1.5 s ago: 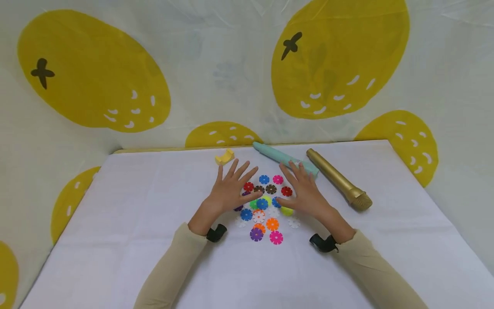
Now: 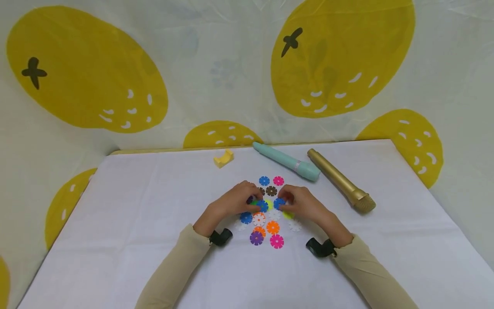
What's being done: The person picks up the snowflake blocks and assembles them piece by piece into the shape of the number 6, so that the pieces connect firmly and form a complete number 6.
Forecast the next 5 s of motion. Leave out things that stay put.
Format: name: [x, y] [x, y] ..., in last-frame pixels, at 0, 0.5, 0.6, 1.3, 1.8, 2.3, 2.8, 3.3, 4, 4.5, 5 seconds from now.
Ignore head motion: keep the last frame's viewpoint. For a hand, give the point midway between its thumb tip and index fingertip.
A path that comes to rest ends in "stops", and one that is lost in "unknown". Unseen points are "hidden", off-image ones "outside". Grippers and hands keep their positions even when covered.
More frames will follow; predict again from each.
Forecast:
blue snowflake block: [262, 206] [264, 202] [263, 200] [264, 197] [265, 198] [267, 200] [268, 199] [268, 197] stops
left hand: [267, 208] [267, 205] [266, 204] [266, 199] [267, 201] [268, 202] [270, 202] [270, 200] stops
right hand: [284, 204] [283, 198] [282, 197] [280, 193] [279, 196] [279, 196] [280, 196] [281, 194] stops

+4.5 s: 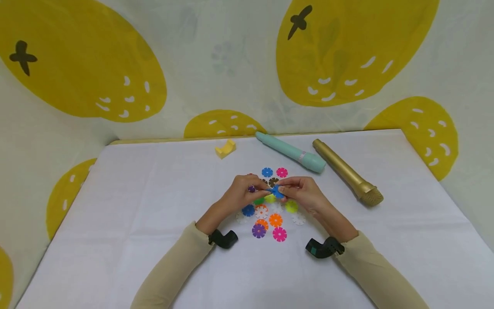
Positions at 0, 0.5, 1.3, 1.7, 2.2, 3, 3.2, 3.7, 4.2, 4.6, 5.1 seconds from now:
blue snowflake block: [271, 191] [272, 188] [271, 187] [271, 189] [271, 190] [272, 197] [271, 199] [265, 198] [263, 197] [262, 198] [259, 195]
blue snowflake block: [278, 192] [278, 190] [277, 190] [276, 191] [277, 192] [272, 190] [270, 192] [270, 193] [269, 192] [269, 192] [266, 189]
white snowflake block: [276, 209] [276, 209] [276, 209] [276, 209] [276, 209] [276, 209] [276, 209] [276, 209] [276, 209] [279, 206] [279, 194]
right hand: [284, 187] [284, 185] [284, 186] [283, 187] [282, 186] [280, 189] [280, 192] [283, 203] [283, 206] [283, 207] [284, 195]

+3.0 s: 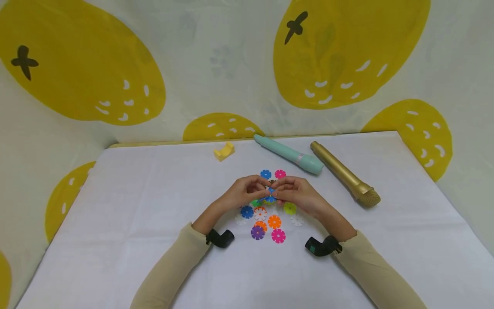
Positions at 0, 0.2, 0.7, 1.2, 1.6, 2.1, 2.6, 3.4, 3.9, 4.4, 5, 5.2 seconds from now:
blue snowflake block: [270, 198] [269, 200] [263, 200] [262, 199] [261, 199] [258, 197] [259, 198] stops
white snowflake block: [275, 210] [275, 210] [275, 210] [275, 210] [278, 208] [277, 195] [276, 189] [274, 193] [272, 191] [270, 189] stops
right hand: [278, 191] [278, 193] [281, 204] [281, 207] [281, 208] [283, 196] [282, 192] [282, 194] [281, 192] [276, 200] stops

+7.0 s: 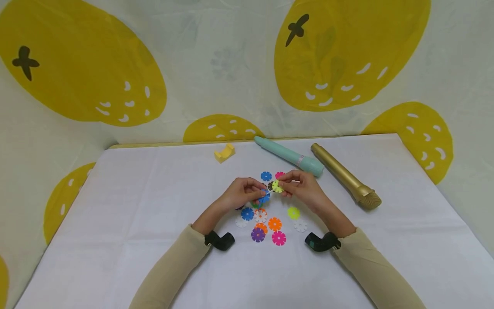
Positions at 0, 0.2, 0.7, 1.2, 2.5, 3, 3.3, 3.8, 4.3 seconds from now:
blue snowflake block: [261, 203] [261, 200] [260, 206] [256, 216] [263, 219] [262, 220] stops
blue snowflake block: [265, 197] [265, 195] [263, 200] [257, 206] [259, 209] stops
white snowflake block: [269, 191] [270, 189] [267, 192] [262, 197] [263, 200] stops
yellow-green snowflake block: [277, 186] [278, 183] [274, 185] [268, 191] [267, 191] [267, 192] stops
yellow-green snowflake block: [293, 213] [293, 213] [293, 213] [293, 213] [289, 208] [286, 198] [284, 190] [279, 188] [277, 192]
right hand: [284, 183] [284, 179] [281, 181] [276, 187] [292, 209] [291, 200] [289, 192] [285, 191] [283, 194]

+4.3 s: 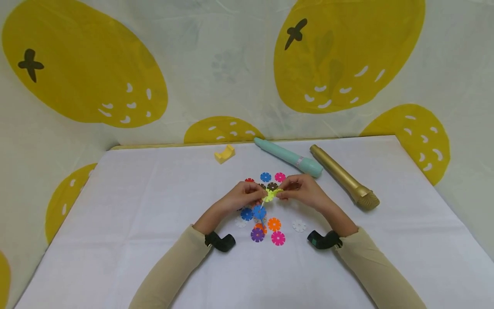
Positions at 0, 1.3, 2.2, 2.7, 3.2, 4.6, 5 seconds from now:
blue snowflake block: [262, 223] [264, 218] [267, 218] [265, 216] [265, 217] [270, 221] [273, 228]
blue snowflake block: [259, 212] [259, 208] [261, 208] [260, 206] [259, 207] [263, 212] [264, 222]
yellow-green snowflake block: [268, 196] [265, 190] [265, 190] [264, 189] [264, 190] [264, 193] [258, 202]
yellow-green snowflake block: [276, 192] [271, 185] [271, 184] [270, 183] [270, 184] [269, 187] [263, 195]
right hand: [282, 194] [282, 192] [281, 193] [284, 183] [284, 179] [285, 181] [279, 187]

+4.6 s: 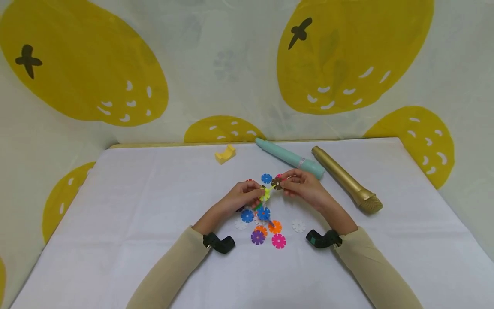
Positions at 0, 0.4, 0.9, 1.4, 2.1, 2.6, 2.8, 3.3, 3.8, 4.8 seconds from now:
blue snowflake block: [271, 223] [274, 231] [276, 233] [276, 233] [278, 233] [278, 232] [277, 232] [276, 236] [280, 235] [279, 234]
blue snowflake block: [264, 214] [264, 224] [266, 227] stops
white snowflake block: [265, 204] [261, 214] [262, 217] stops
yellow-green snowflake block: [266, 195] [259, 204] [259, 208] [259, 208] [259, 209] [259, 208] [259, 208] [258, 211] stops
yellow-green snowflake block: [270, 189] [265, 196] [264, 199] [264, 199] [264, 200] [263, 198] [264, 199] [263, 201] stops
brown snowflake block: [277, 184] [269, 190] [269, 192] [269, 192] [269, 192] [268, 191] [267, 192] [267, 194] stops
red snowflake block: hidden hidden hidden [289, 190] [289, 189] [282, 190] [281, 191] [279, 193] [273, 193] [272, 191]
right hand: [286, 183] [280, 189] [283, 189] [292, 190] [295, 189] [289, 190] [287, 191] [283, 196] [280, 193] [280, 216]

